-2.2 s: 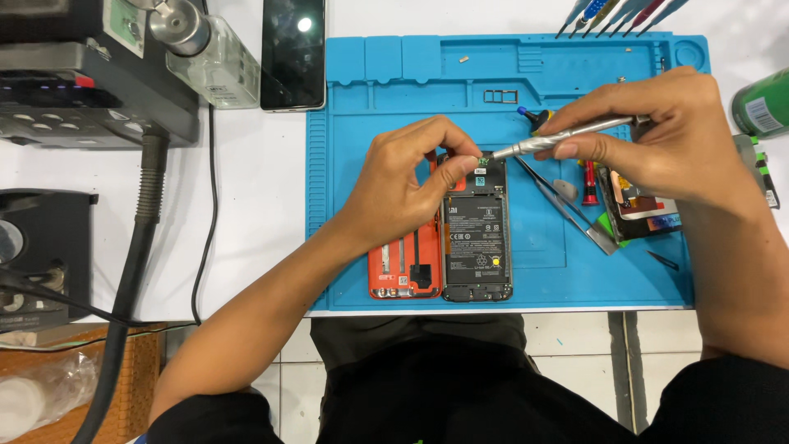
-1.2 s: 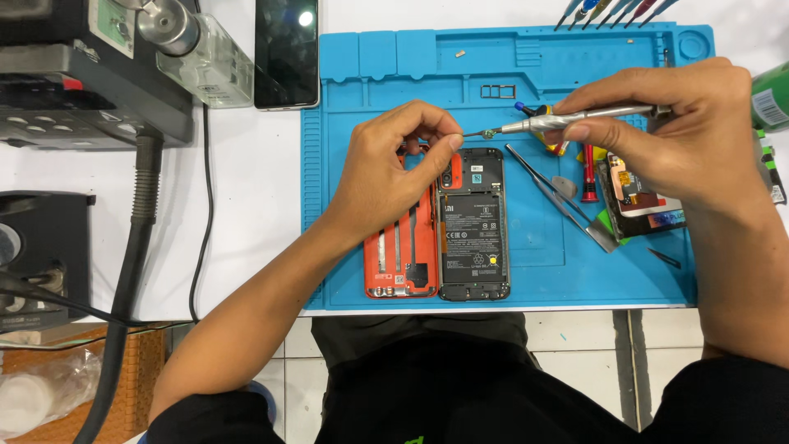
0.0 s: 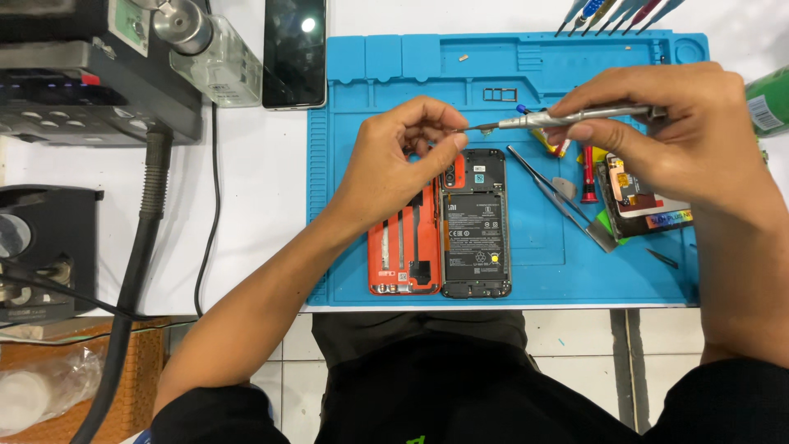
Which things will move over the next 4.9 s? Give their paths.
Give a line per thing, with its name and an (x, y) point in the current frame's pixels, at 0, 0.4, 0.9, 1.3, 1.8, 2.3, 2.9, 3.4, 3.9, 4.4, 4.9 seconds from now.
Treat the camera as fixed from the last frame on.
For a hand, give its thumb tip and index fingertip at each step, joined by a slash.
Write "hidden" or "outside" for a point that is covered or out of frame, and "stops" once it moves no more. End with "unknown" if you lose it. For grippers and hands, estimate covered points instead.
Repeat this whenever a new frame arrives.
silver precision screwdriver: (563, 118) (520, 136) (463, 134) (449, 146) (468, 126) (454, 138) (458, 130) (458, 131) (456, 133) (456, 135) (460, 127)
left hand: (462, 139)/(464, 131) (408, 140)/(434, 135) (421, 152)/(438, 148) stops
right hand: (563, 125)/(560, 110) (527, 151)/(510, 135) (470, 135)/(455, 141) (461, 148)/(472, 129) (451, 152)/(491, 123) (454, 135)/(509, 124) (453, 137)/(489, 124) (444, 163)/(463, 125) (456, 137)/(473, 130) (453, 142)/(498, 129) (463, 154)/(451, 107)

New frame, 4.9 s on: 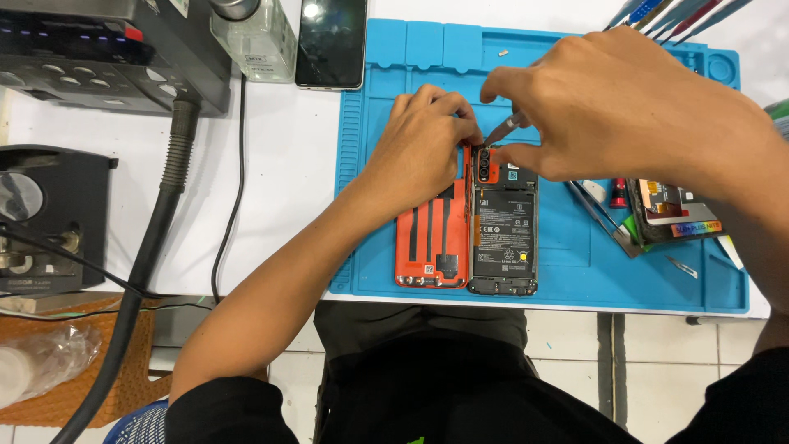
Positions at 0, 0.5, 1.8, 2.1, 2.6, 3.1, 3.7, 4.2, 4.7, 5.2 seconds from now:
silver precision screwdriver: (513, 122) (511, 127) (615, 114) (614, 119) (642, 111) (639, 114) (641, 101) (605, 131) (594, 128) (589, 125)
left hand: (456, 142)/(477, 147) (453, 142)/(478, 149) (531, 144)/(531, 134) (524, 126)/(524, 136) (516, 110)/(510, 126) (509, 100)/(505, 121) (508, 97)/(517, 64) (506, 173)/(504, 148) stops
right hand: (514, 149)/(504, 101) (500, 135)/(547, 120) (596, 125)/(605, 116) (597, 124)/(602, 110) (634, 116)/(648, 90) (622, 131)/(631, 94) (645, 119)/(664, 78) (612, 137)/(591, 129) (596, 135)/(588, 126) (585, 150)/(573, 90)

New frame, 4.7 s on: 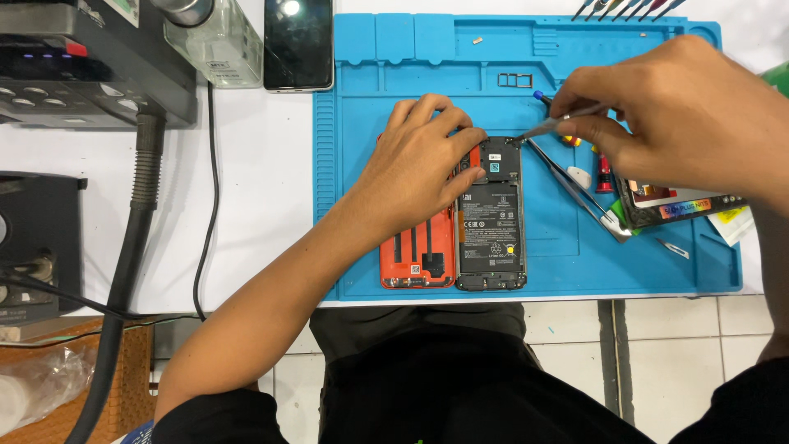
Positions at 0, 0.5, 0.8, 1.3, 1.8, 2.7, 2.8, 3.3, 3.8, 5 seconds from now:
silver precision screwdriver: (568, 117) (563, 114) (563, 115) (565, 117) (562, 118) (584, 105) (586, 109) (582, 116) (608, 95) (542, 114)
left hand: (484, 169)/(481, 140) (482, 170)/(481, 139) (483, 171)/(480, 142) (484, 170)/(481, 140) (483, 171)/(481, 139) (499, 153)/(511, 117) (503, 152)/(508, 136) (488, 130)/(490, 145) (477, 117)/(480, 119) (478, 171)/(457, 136)
right hand: (570, 124)/(562, 115) (561, 140)/(545, 78) (543, 147)/(555, 85) (551, 130)/(599, 117) (545, 150)/(555, 97) (571, 107)/(583, 112) (569, 107)/(582, 118) (563, 112)/(578, 132) (598, 79)/(604, 103) (545, 130)/(537, 119)

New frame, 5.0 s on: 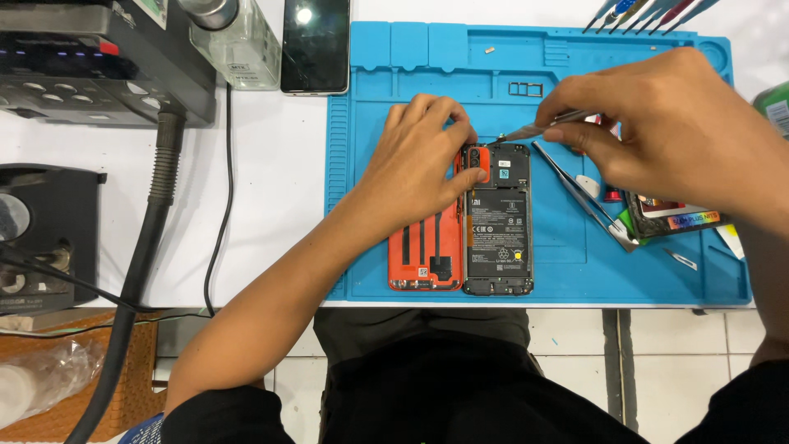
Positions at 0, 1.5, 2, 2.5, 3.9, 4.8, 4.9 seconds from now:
silver precision screwdriver: (554, 121) (528, 117) (505, 133) (524, 123) (566, 123) (610, 114) (610, 113)
left hand: (488, 176)/(468, 141) (487, 178)/(468, 142) (487, 178)/(467, 145) (491, 179)/(470, 145) (490, 134)/(485, 134) (492, 121)/(492, 127) (493, 122)/(496, 125)
right hand: (556, 136)/(548, 126) (508, 144)/(558, 113) (510, 121)/(580, 119) (505, 153)/(520, 114) (551, 141)/(557, 118) (603, 144)/(608, 97) (605, 142)/(607, 95)

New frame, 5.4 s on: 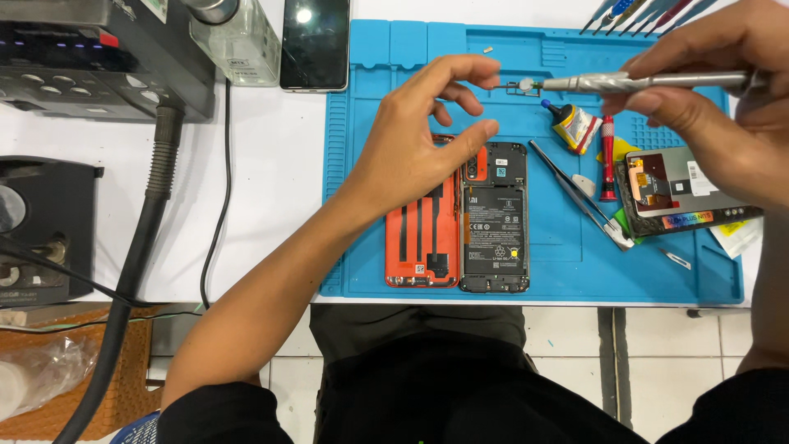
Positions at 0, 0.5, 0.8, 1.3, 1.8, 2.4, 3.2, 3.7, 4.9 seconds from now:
silver precision screwdriver: (626, 83) (559, 143) (546, 147) (535, 143) (535, 140) (529, 146) (533, 144) (543, 148) (574, 128)
left hand: (491, 127)/(496, 73) (478, 155)/(481, 143) (481, 158)/(482, 142) (480, 158)/(481, 143) (481, 157)/(482, 144) (481, 156)/(484, 144) (478, 153)/(482, 141) (486, 135)/(493, 111) (500, 130)/(495, 142)
right hand: (629, 97)/(638, 58) (564, 153)/(553, 147) (554, 158)/(542, 144) (520, 173)/(536, 128) (517, 164)/(573, 147) (527, 145)/(605, 149) (547, 142)/(538, 136) (542, 159)/(552, 146) (564, 143)/(563, 121)

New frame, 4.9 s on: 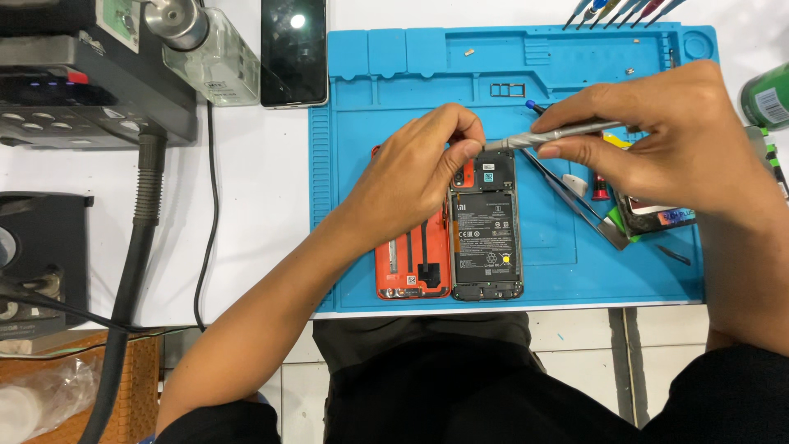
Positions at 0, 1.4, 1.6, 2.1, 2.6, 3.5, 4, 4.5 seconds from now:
silver precision screwdriver: (551, 136) (571, 111) (573, 106) (497, 159) (485, 160) (484, 150) (466, 158) (467, 163)
left hand: (474, 142)/(472, 153) (461, 119)/(458, 129) (460, 118)/(466, 113) (413, 86)/(424, 68) (416, 91)/(424, 75) (421, 99)/(429, 79) stops
right hand: (541, 152)/(540, 129) (564, 115)/(563, 105) (567, 112)/(562, 91) (525, 164)/(504, 161) (500, 165)/(490, 163) (480, 163)/(516, 143) (461, 167)/(534, 155) (487, 156)/(490, 151)

